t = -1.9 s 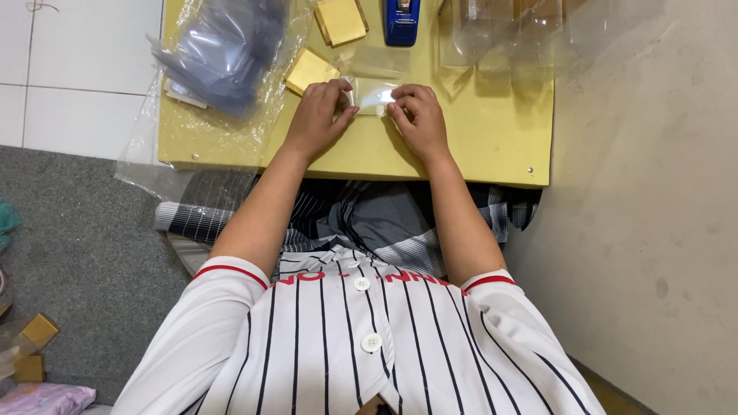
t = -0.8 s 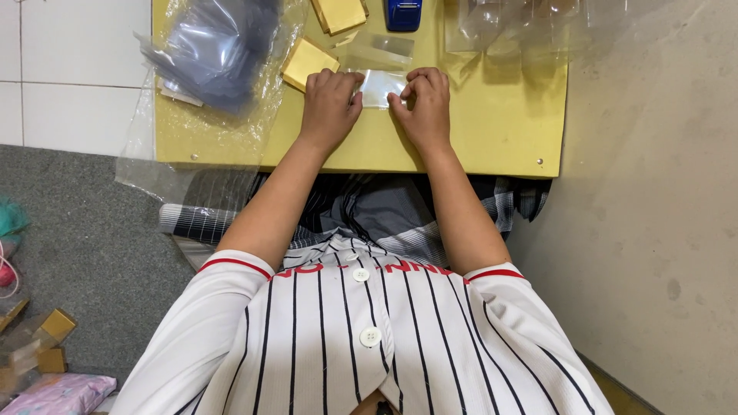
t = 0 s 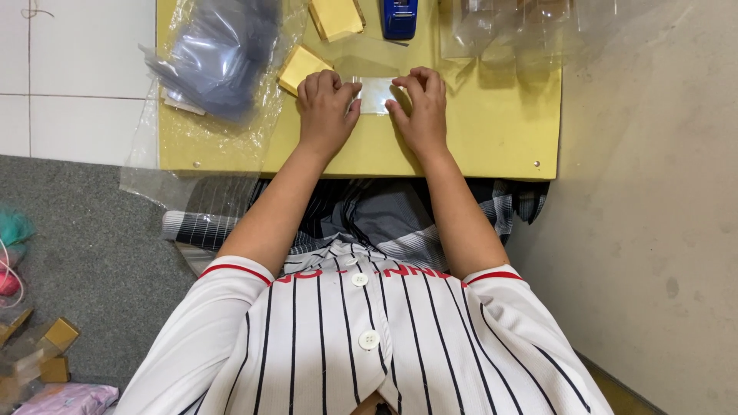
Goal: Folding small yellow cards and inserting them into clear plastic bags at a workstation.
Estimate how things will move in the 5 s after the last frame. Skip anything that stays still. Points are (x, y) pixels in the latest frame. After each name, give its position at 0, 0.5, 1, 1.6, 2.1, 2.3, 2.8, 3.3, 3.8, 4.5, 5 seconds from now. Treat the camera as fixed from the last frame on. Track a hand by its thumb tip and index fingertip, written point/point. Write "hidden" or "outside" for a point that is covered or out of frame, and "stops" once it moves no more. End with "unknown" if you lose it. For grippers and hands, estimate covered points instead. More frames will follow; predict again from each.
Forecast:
left hand: (356, 102)/(356, 88) (371, 109)/(367, 106) (373, 120)/(376, 111) (361, 125)/(368, 108) (355, 124)/(362, 107) (355, 121)/(359, 109) (353, 122)/(358, 110) (351, 121)/(357, 83) (339, 127)/(353, 80) (358, 123)/(360, 98) (354, 127)/(351, 99)
right hand: (389, 104)/(396, 85) (380, 109)/(380, 107) (381, 111)/(384, 119) (400, 115)/(405, 115) (409, 117)/(413, 118) (410, 116)/(414, 117) (404, 108)/(396, 85) (389, 119)/(397, 73) (401, 116)/(408, 117) (404, 83)/(407, 70) (388, 127)/(398, 63)

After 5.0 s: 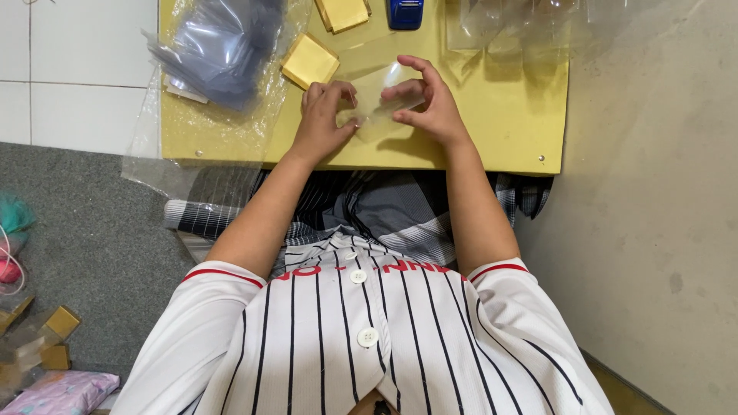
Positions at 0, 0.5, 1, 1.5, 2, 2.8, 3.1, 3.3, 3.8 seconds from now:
clear plastic box sheet: (382, 95) (380, 88) (380, 70) (382, 66) (378, 67) stops
left hand: (355, 123)/(352, 95) (355, 108)/(354, 106) (361, 85)/(357, 74) (368, 98)/(363, 97) (365, 95)/(359, 94) (361, 90)/(329, 30) (361, 91)/(360, 50) (359, 93)/(357, 50) (359, 91)/(353, 47)
right hand: (389, 124)/(400, 59) (408, 101)/(429, 32) (402, 68)/(431, 16) (394, 81)/(396, 41) (395, 78)/(403, 36) (394, 79)/(404, 32) (392, 80)/(405, 29) (391, 80)/(407, 28) (390, 81)/(410, 26)

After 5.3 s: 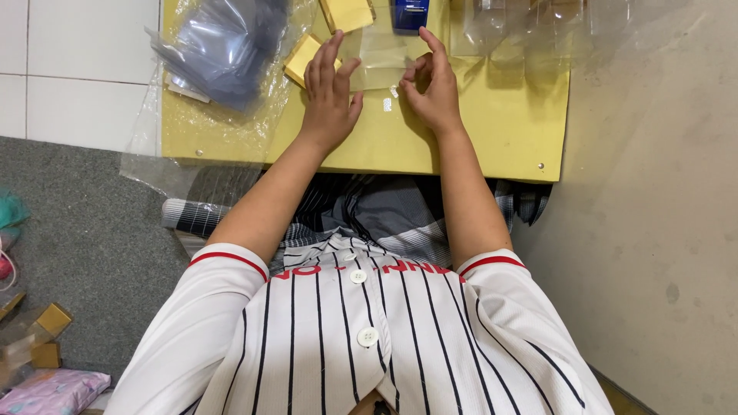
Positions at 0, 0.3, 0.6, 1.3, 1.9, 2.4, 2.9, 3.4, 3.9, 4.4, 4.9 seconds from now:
clear plastic box sheet: (379, 62) (379, 65) (388, 64) (386, 68) (386, 66) (384, 67) (381, 71) (386, 72) (391, 67) (391, 70) (394, 74)
left hand: (358, 89)/(357, 60) (360, 89)/(348, 52) (363, 99)/(366, 59) (367, 96)/(358, 49) (369, 96)/(367, 79) (369, 98)/(364, 81) (378, 107)/(382, 96) (379, 109)/(388, 93) (378, 105)/(384, 91) (374, 108)/(382, 90) (366, 104)/(372, 92)
right hand: (406, 84)/(421, 31) (408, 75)/(413, 56) (410, 66)/(416, 59) (408, 62)/(412, 40) (400, 65)/(421, 35) (400, 69)/(417, 42) (399, 69)/(417, 43) (416, 72)/(409, 72) (414, 86)/(411, 78) (398, 90)/(413, 81) (416, 92)/(414, 77)

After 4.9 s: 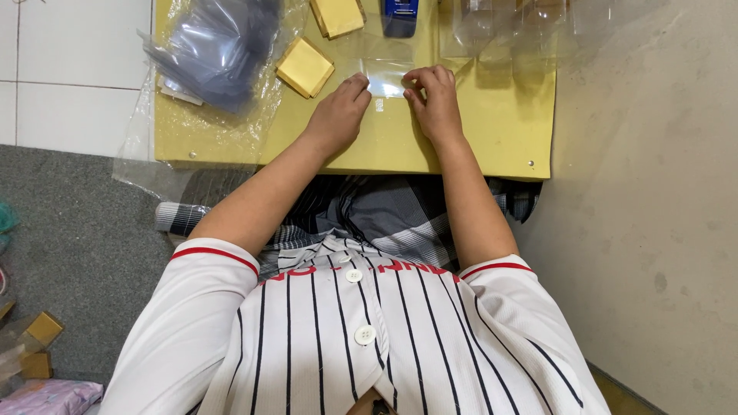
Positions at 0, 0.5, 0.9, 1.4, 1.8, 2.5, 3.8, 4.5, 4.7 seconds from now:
clear plastic box sheet: (386, 76) (386, 75) (391, 73) (367, 78) (363, 75) (357, 65) (360, 63) (361, 71) (361, 71)
left hand: (360, 106)/(365, 94) (357, 107)/(364, 95) (361, 105)/(365, 95) (379, 124)/(334, 55) (355, 102)/(332, 54) (354, 104)/(341, 72) (350, 105)/(346, 65) (345, 93)/(320, 52) (354, 71)/(323, 25)
right hand: (408, 94)/(407, 79) (409, 89)/(420, 63) (402, 99)/(406, 92) (377, 120)/(367, 90) (363, 100)/(371, 61) (378, 92)/(379, 62) (377, 93)/(391, 39) (381, 80)/(395, 34) (378, 86)/(388, 38)

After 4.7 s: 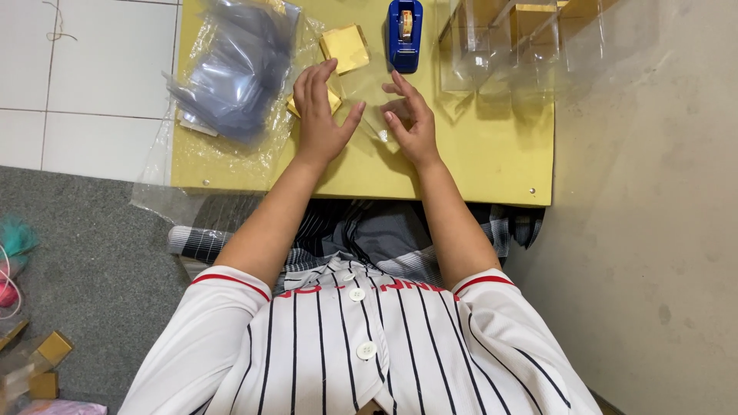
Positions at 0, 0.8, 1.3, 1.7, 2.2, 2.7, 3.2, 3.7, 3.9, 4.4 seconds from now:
clear plastic box sheet: (369, 104) (375, 106) (375, 122) (374, 126) (373, 125) (374, 125) (373, 130) (373, 129) (373, 120) (384, 106)
left hand: (362, 103)/(334, 63) (367, 104)/(359, 78) (368, 107)/(357, 100) (360, 114)/(347, 83) (360, 110)/(348, 81) (359, 110)/(354, 81) (361, 111)/(350, 80) (363, 106)/(351, 72) (381, 111)/(354, 64) (365, 115)/(366, 88)
right hand: (384, 117)/(395, 75) (396, 110)/(388, 85) (392, 112)/(392, 85) (398, 106)/(385, 99) (391, 113)/(385, 99) (390, 114)/(385, 97) (388, 117)/(381, 101) (385, 114)/(384, 99) (393, 106)/(394, 89) (401, 104)/(412, 69)

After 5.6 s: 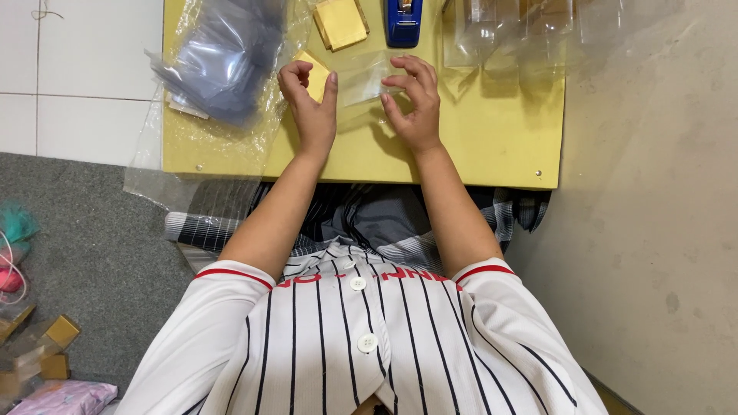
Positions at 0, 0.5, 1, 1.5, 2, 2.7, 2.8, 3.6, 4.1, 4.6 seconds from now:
clear plastic box sheet: (361, 88) (365, 80) (369, 79) (364, 80) (368, 84) (363, 82) (363, 85) (368, 82) (367, 79) (370, 74)
left hand: (333, 75)/(310, 66) (353, 83)/(353, 70) (366, 98)/(361, 77) (351, 88)/(345, 72) (346, 88)/(339, 76) (341, 87)/(334, 75) (343, 89)/(336, 76) (351, 92)/(344, 63) (351, 90)/(346, 64) (354, 105)/(359, 75)
right hand: (380, 96)/(382, 87) (382, 94)/(379, 84) (382, 93)/(382, 63) (381, 96)/(386, 80) (381, 95)/(399, 59) (380, 96)/(384, 85) (382, 96)/(385, 89) (389, 92)/(393, 83) (383, 97)/(383, 91) (387, 98)/(389, 71)

